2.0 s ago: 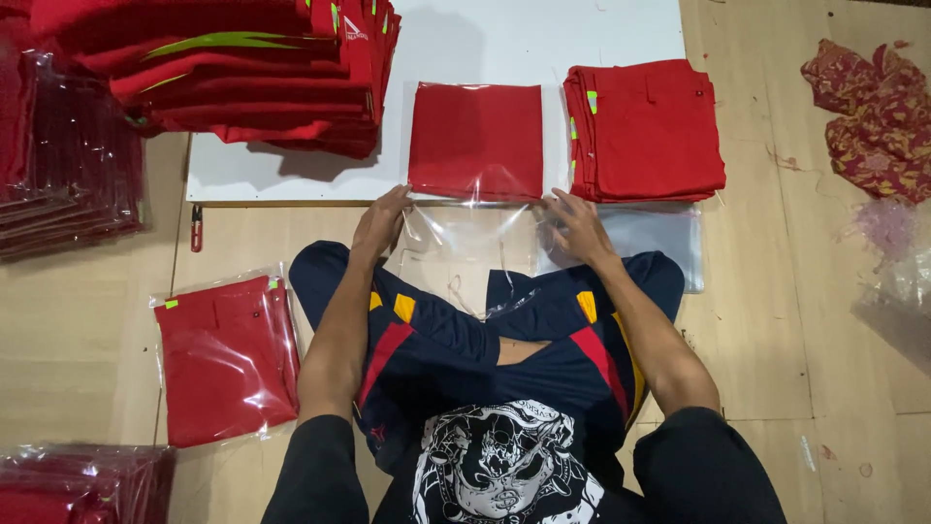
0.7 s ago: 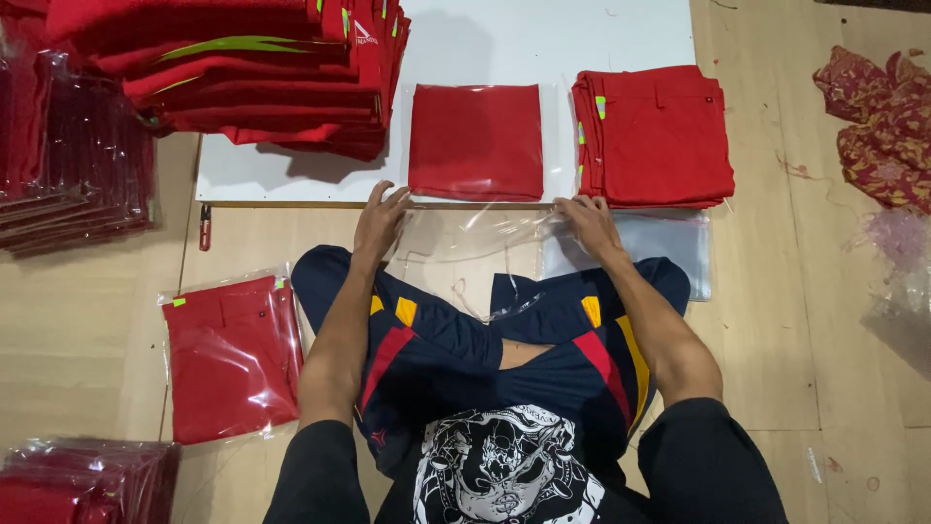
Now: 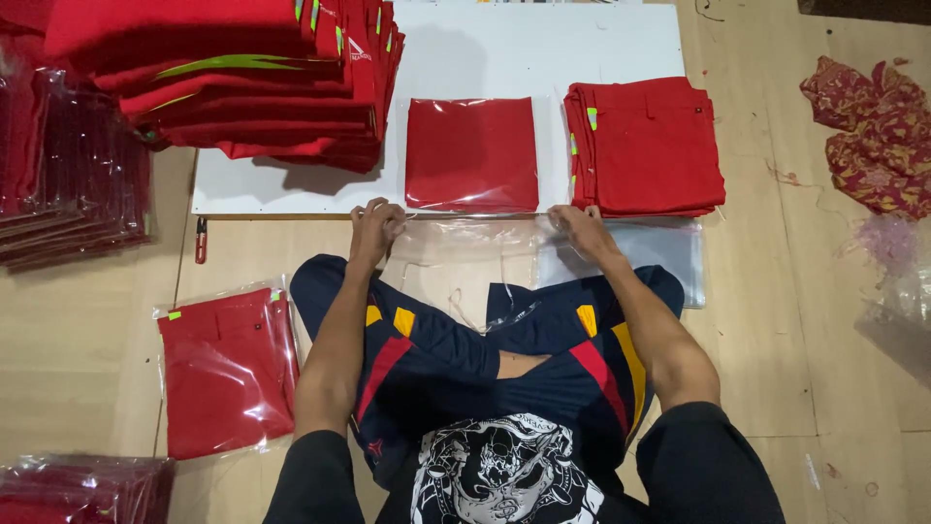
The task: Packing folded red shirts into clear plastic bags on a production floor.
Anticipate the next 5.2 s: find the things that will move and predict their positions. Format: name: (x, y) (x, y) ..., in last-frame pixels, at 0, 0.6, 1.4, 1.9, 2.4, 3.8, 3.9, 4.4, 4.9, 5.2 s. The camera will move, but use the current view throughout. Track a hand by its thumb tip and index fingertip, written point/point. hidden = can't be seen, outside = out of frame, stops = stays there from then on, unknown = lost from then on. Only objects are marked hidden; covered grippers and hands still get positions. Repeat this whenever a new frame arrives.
left hand: (398, 230)/(402, 222) (405, 232)/(411, 229) (404, 229)/(407, 227) (399, 219)/(404, 217) (396, 208)/(401, 209) (398, 211)/(397, 215) (398, 211)/(397, 215) (397, 202)/(392, 211) (394, 183)/(395, 187) (401, 187)/(394, 185)
right hand: (561, 221)/(552, 216) (562, 229)/(558, 222) (568, 231)/(555, 218) (560, 212)/(559, 211) (556, 200)/(553, 203) (561, 202)/(556, 198) (560, 202)/(556, 199) (557, 194)/(555, 197) (559, 176)/(562, 172) (560, 173)/(555, 173)

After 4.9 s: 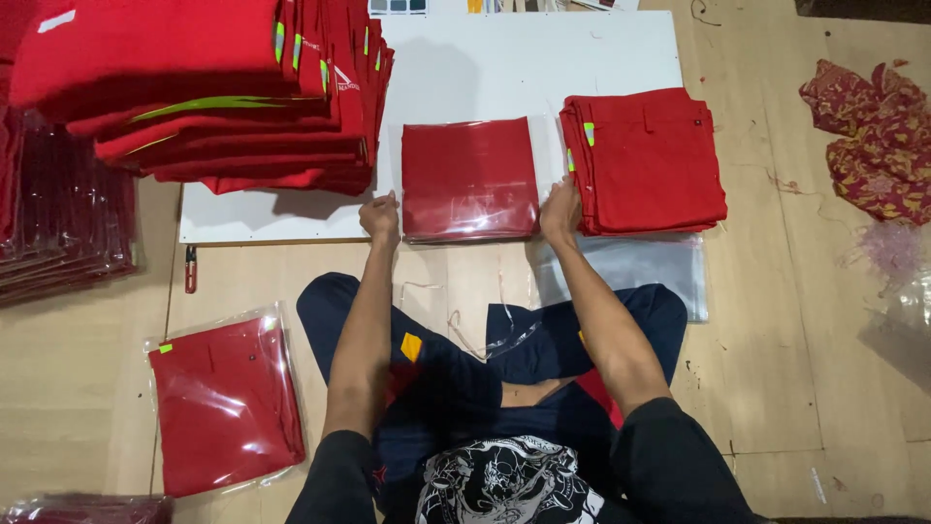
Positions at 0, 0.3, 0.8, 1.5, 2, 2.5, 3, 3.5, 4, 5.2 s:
folded red garment in clear plastic bag: (468, 179) (469, 177) (468, 182) (466, 184) (463, 179) (465, 182) (462, 199) (463, 209) stops
left hand: (391, 194)/(391, 199) (397, 198)/(390, 196) (393, 206)/(391, 201) (394, 199)/(394, 202) (466, 216)/(463, 191) (470, 214)/(464, 192) (464, 215)/(460, 203) (463, 206)/(462, 182) stops
right hand: (557, 185)/(560, 180) (558, 181)/(553, 181) (554, 188)/(552, 190) (551, 187)/(548, 190) (478, 210)/(481, 187) (478, 208)/(483, 190) (471, 215)/(482, 189) (475, 202)/(483, 176) stops

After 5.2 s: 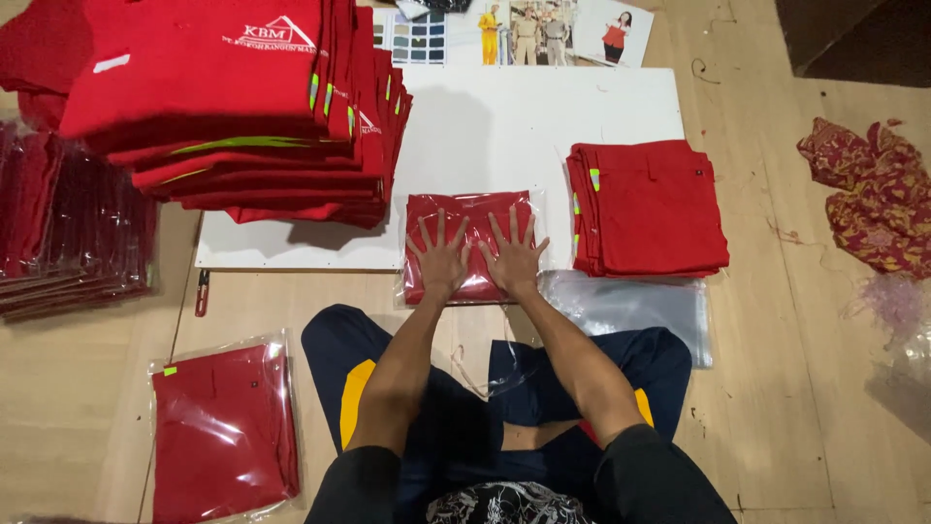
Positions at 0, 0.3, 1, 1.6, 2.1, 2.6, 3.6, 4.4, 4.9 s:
folded red garment in clear plastic bag: (470, 249) (470, 248) (464, 253) (474, 237) (474, 228) (472, 233) (467, 228) (473, 259) (444, 300)
left hand: (469, 243)/(468, 220) (469, 244)/(469, 221) (405, 252)/(384, 237) (418, 243)/(404, 229) (392, 245)/(425, 254) (422, 270)/(420, 262) (420, 276)/(412, 264) (421, 277)/(417, 288) (382, 293)/(377, 287)
right hand: (480, 242)/(490, 216) (481, 241)/(491, 217) (526, 250)/(547, 230) (525, 248)/(542, 228) (475, 299)/(461, 275) (501, 285)/(520, 257) (534, 313)/(542, 314) (520, 288)/(521, 295) (493, 307)/(495, 289)

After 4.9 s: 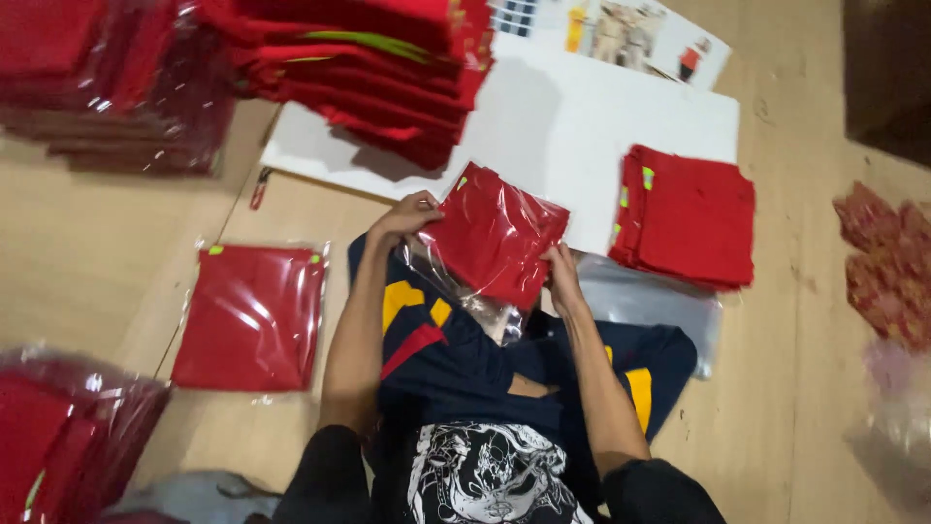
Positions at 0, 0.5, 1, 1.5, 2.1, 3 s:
folded red garment in clear plastic bag: (493, 237) (280, 292) (241, 334) (237, 315) (237, 316) (246, 321)
left hand: (439, 216)/(434, 211) (225, 285)/(221, 297) (237, 308)/(207, 289) (244, 269)/(210, 256) (251, 289)/(217, 278) (227, 290)/(195, 289)
right hand: (538, 254)/(542, 241) (327, 311)/(341, 257) (285, 336)/(279, 289) (278, 321)/(267, 298) (278, 326)/(271, 300) (287, 317)/(303, 274)

